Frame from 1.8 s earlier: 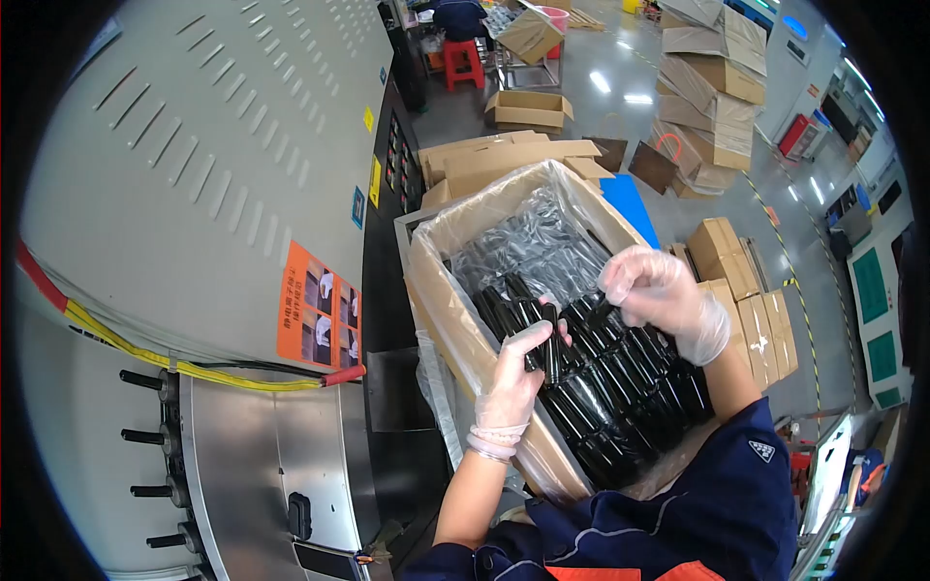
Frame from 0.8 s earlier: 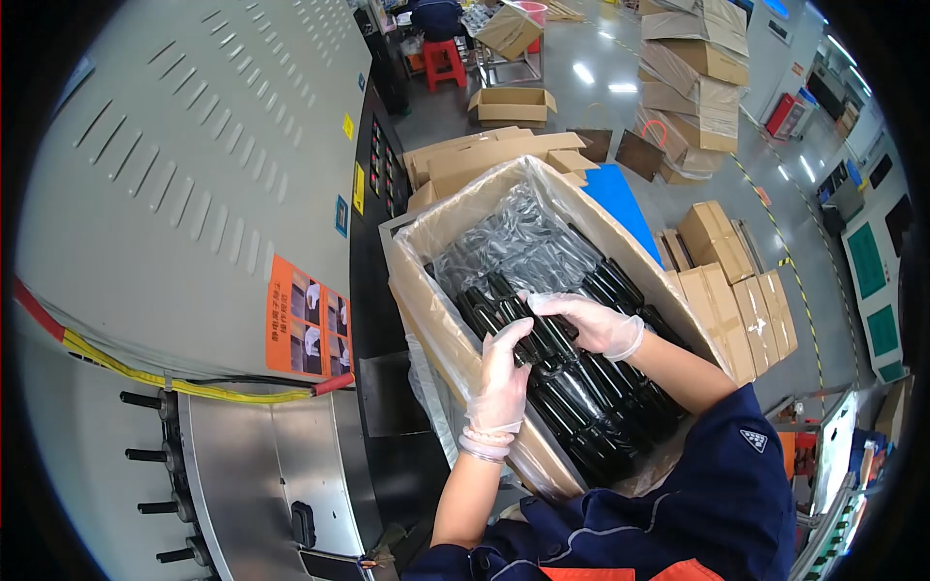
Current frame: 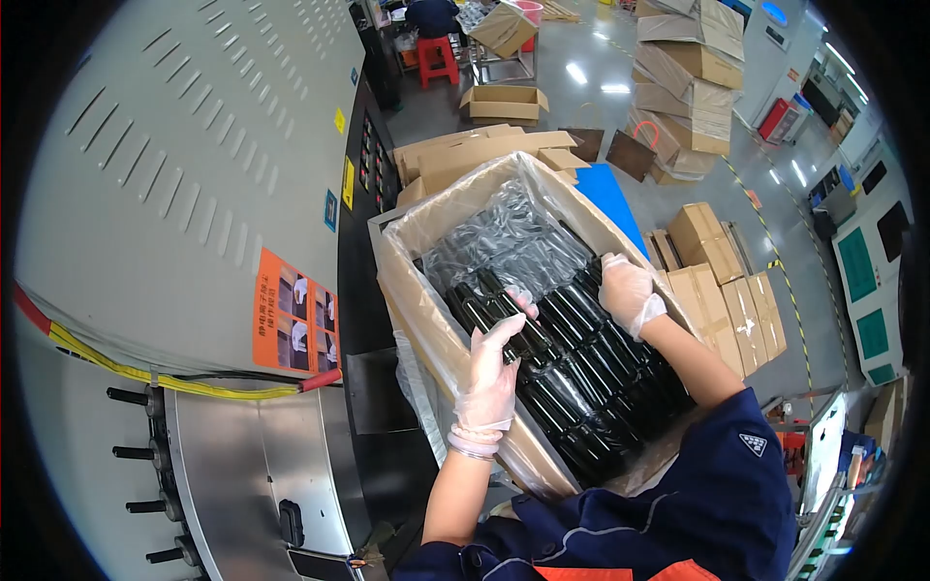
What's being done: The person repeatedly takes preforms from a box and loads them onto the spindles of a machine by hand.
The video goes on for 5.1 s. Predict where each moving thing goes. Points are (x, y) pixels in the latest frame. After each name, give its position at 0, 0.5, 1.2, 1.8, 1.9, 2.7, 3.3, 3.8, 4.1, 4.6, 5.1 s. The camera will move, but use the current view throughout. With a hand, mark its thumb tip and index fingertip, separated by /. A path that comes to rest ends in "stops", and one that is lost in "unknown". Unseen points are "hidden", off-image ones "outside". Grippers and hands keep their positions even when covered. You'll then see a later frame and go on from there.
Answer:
bunch of black preforms: (520, 334) (519, 355) (531, 373) (444, 487) (439, 499) hidden hidden hidden hidden hidden hidden
bunch of black preforms: (596, 273) (578, 328) (597, 320) (597, 283) (601, 281) (190, 564) outside hidden hidden hidden hidden
left hand: (522, 321)/(515, 297) (509, 342)/(540, 319) (535, 373)/(546, 332) (468, 496)/(469, 469) (462, 510)/(461, 480) unknown
right hand: (611, 279)/(610, 268) (584, 329)/(570, 319) (586, 300)/(576, 301) (597, 296)/(612, 287) (599, 292)/(610, 285) (196, 571)/(167, 547) outside unknown

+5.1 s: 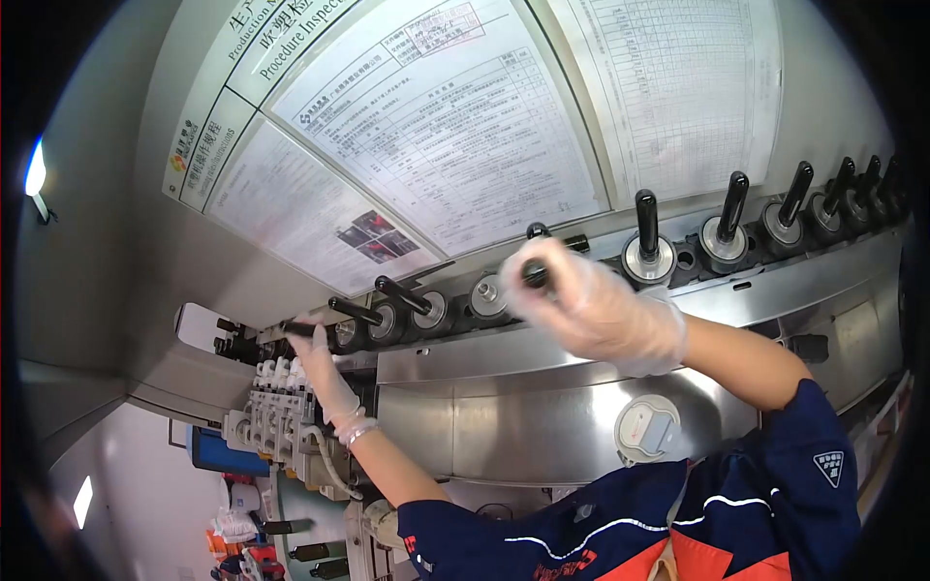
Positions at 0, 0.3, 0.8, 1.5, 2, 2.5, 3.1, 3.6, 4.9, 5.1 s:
bunch of black preforms: (302, 330) (318, 319) hidden hidden hidden hidden hidden hidden hidden hidden
bunch of black preforms: (535, 275) (454, 268) hidden hidden hidden hidden hidden hidden hidden hidden
left hand: (319, 325)/(305, 316) (334, 318)/(319, 311) (325, 413)/(344, 416) (802, 544)/(798, 535) unknown
right hand: (511, 292)/(514, 258) (445, 289)/(444, 262) (596, 561)/(594, 549) (827, 531)/(820, 550) unknown

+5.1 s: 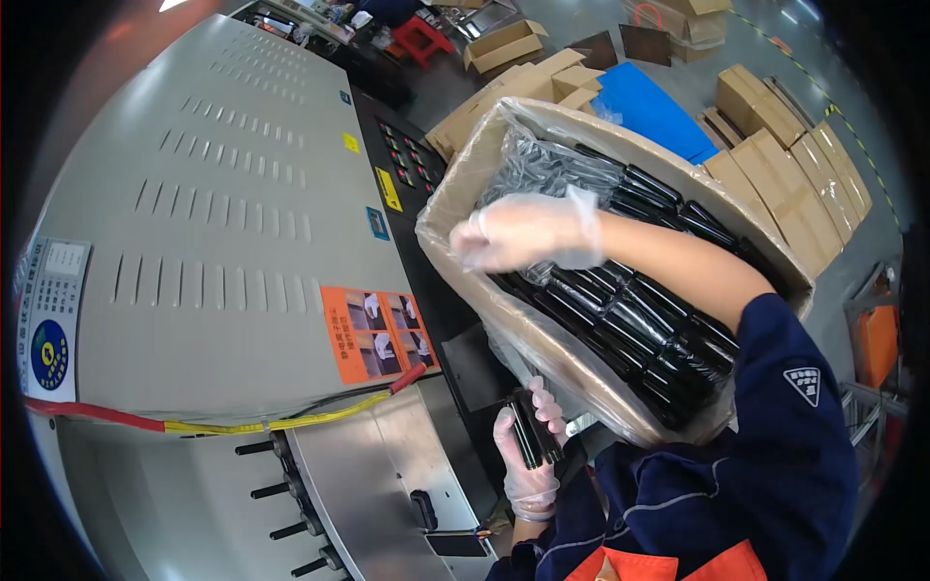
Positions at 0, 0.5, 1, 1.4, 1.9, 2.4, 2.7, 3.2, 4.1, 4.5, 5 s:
bunch of black preforms: (532, 428) (528, 437) (510, 434) (464, 424) (480, 431) (477, 431) (478, 428) (474, 435) (477, 432) (470, 443) (452, 490)
bunch of black preforms: hidden hidden hidden hidden hidden (482, 193) (522, 287) (535, 280) (530, 291) (537, 292) (519, 278)
left hand: (502, 415)/(533, 384) (502, 425)/(530, 400) (494, 421)/(494, 402) (447, 432)/(434, 390) (454, 437)/(449, 388) (452, 433)/(445, 395) (453, 430)/(446, 390) (447, 437)/(440, 398) (453, 437)/(448, 393) (446, 447)/(440, 402) (429, 493)/(427, 454)
right hand: (476, 263)/(472, 252) (524, 284)/(503, 263) (476, 205)/(481, 204) (493, 423)/(488, 407) (495, 272)/(495, 269) (494, 194)/(484, 191) (541, 277)/(511, 287) (519, 291)/(512, 291) (559, 305)/(541, 306) (550, 292)/(546, 284) (536, 314)/(538, 300)

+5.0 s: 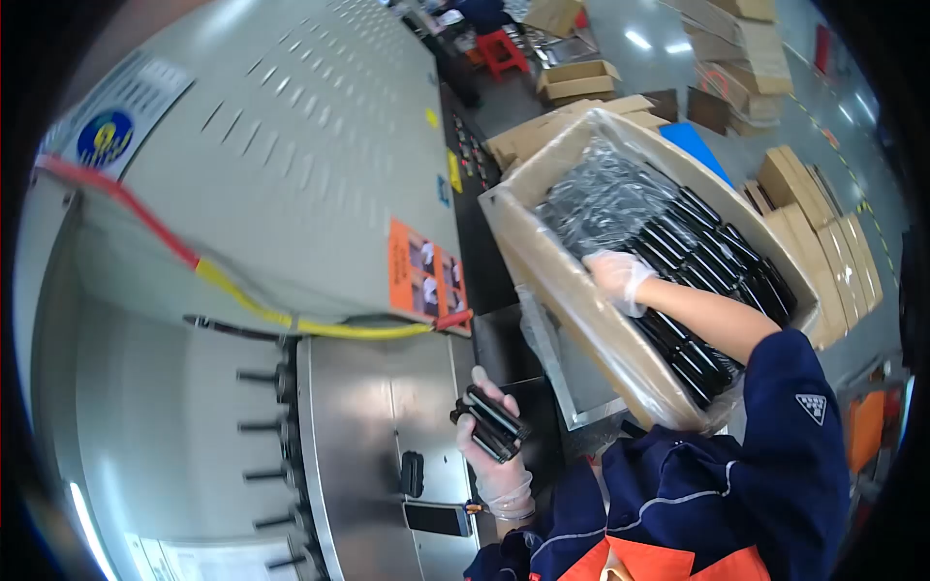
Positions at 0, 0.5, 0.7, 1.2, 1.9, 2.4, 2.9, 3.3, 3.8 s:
bunch of black preforms: (488, 423) (436, 483) (394, 528) outside outside outside outside outside outside
bunch of black preforms: (595, 237) (590, 203) (348, 346) (265, 543) (273, 579) outside outside outside hidden
left hand: (466, 419)/(471, 382) (416, 478)/(425, 443) (385, 525)/(381, 503) outside outside outside outside outside outside
right hand: (590, 283)/(594, 274) (580, 192)/(569, 181) (332, 351)/(326, 308) (268, 555)/(256, 539) outside/(261, 576) outside/(276, 580) outside outside outside

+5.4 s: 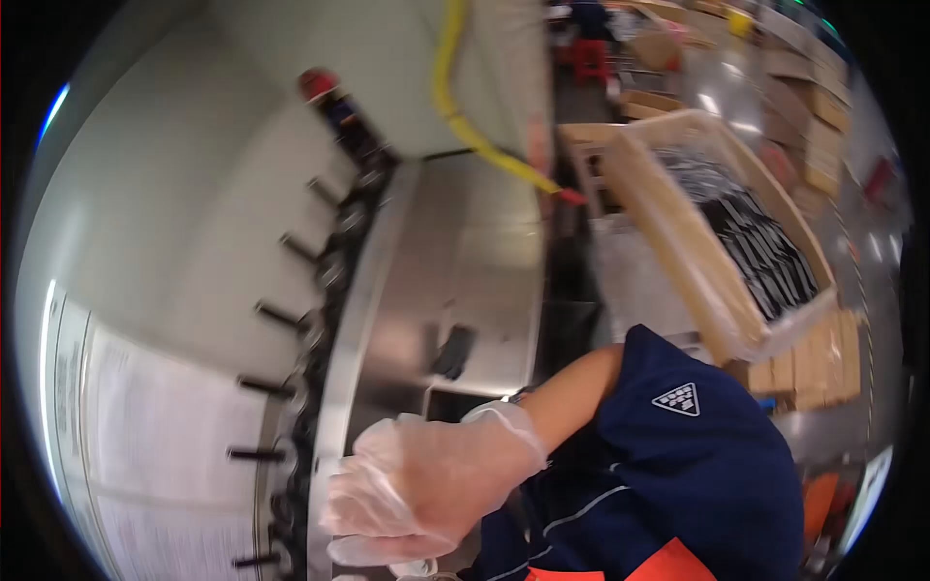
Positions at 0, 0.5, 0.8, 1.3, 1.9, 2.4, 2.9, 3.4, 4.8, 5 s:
bunch of black preforms: hidden hidden (709, 214) (714, 209) (725, 261) (699, 260) (698, 260) (692, 256) (687, 263) (688, 263)

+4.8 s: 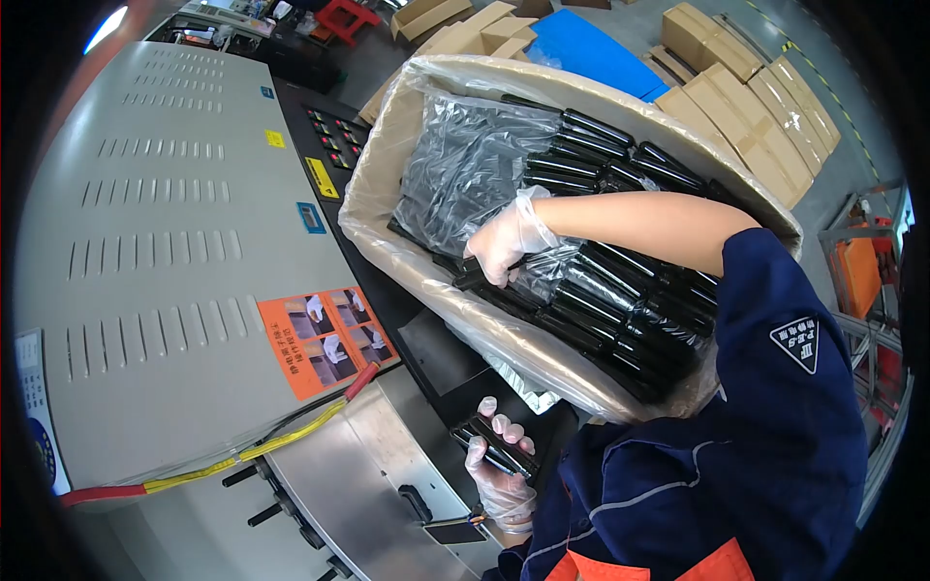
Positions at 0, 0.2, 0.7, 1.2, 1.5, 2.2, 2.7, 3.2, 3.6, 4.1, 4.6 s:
bunch of black preforms: (496, 447) (498, 444) (494, 443) (494, 450) (486, 464) outside outside outside outside hidden hidden
bunch of black preforms: (482, 273) (493, 271) (496, 287) (447, 375) (417, 428) (359, 527) (404, 477) (405, 464) (407, 456) (406, 467) outside
left hand: (477, 442)/(482, 412) (480, 441)/(489, 405) (475, 441)/(483, 405) (478, 447)/(485, 414) (467, 460)/(468, 416) outside outside outside outside outside outside
right hand: (507, 284)/(484, 278) (510, 289)/(484, 276) (523, 288)/(508, 282) (519, 299)/(510, 287) (522, 273)/(515, 263) (359, 539)/(342, 513) (394, 479)/(393, 476) (395, 466)/(393, 461) (399, 455)/(396, 456) (396, 467)/(397, 466) outside

